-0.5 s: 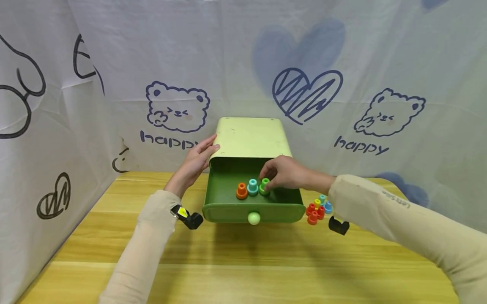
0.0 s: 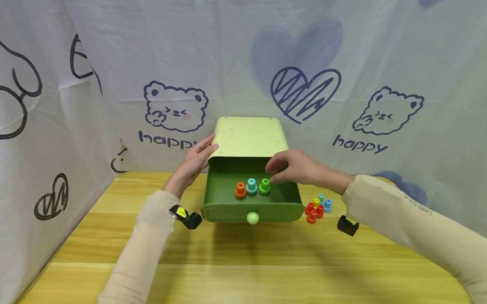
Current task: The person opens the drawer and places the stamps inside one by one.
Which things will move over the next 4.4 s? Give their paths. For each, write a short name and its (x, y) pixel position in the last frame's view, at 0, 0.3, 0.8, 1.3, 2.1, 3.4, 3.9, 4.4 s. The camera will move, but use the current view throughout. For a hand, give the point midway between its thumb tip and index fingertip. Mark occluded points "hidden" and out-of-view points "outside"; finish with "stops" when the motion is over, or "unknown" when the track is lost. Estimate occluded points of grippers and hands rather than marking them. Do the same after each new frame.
green drawer with round knob: (253, 205) (253, 205) (253, 205) (253, 205) (253, 205) (251, 176) (251, 169) (250, 165)
right hand: (265, 176) (271, 173) (274, 187) (263, 215) (247, 220) (246, 184) (246, 177) (246, 171)

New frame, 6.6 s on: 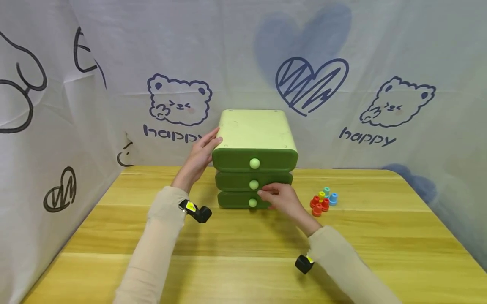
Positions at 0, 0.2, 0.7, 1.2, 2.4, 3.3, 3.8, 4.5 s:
green drawer with round knob: (254, 182) (254, 182) (254, 182) (253, 184) (254, 198) (255, 210) (257, 213) (256, 218)
right hand: (258, 188) (254, 188) (249, 185) (249, 190) (249, 209) (251, 225) (253, 228) (253, 234)

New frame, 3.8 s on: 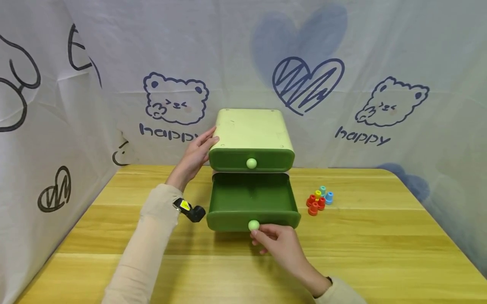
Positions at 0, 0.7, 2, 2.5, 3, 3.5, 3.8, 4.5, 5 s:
right hand: (250, 227) (250, 233) (314, 194) (314, 196) (313, 199) (309, 202) (306, 204) (308, 206) (305, 197)

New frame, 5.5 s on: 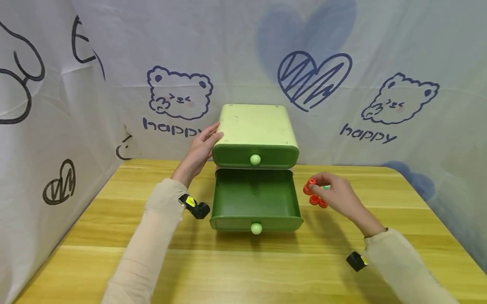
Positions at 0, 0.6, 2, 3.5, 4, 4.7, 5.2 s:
red stamp: (310, 187) (293, 186) (252, 194) (244, 195) stops
right hand: (304, 183) (288, 181) (246, 190) (244, 189) (258, 183) (297, 173) (324, 178)

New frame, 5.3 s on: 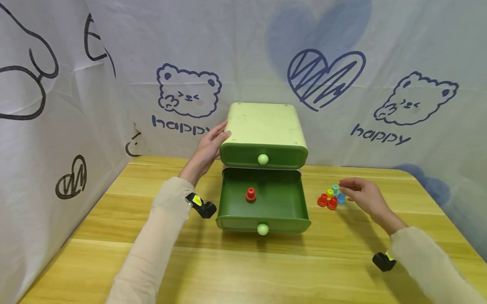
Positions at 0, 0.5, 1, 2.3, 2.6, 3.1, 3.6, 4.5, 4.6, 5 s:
red stamp: (333, 203) (333, 203) (331, 204) (327, 197) (323, 194) (319, 188) (303, 180) (278, 189) (276, 190) (269, 194)
right hand: (333, 183) (329, 195) (325, 201) (321, 194) (316, 191) (313, 187) (299, 180) (274, 188) (273, 190) (266, 193)

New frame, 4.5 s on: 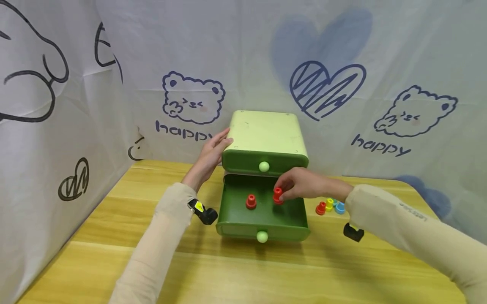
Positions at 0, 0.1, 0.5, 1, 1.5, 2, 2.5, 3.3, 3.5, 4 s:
red stamp: (279, 196) (277, 197) (270, 201) (266, 202) stops
right hand: (275, 195) (273, 197) (267, 199) (263, 201) (263, 200) (273, 195) (308, 179) (336, 195) (336, 197) (334, 203)

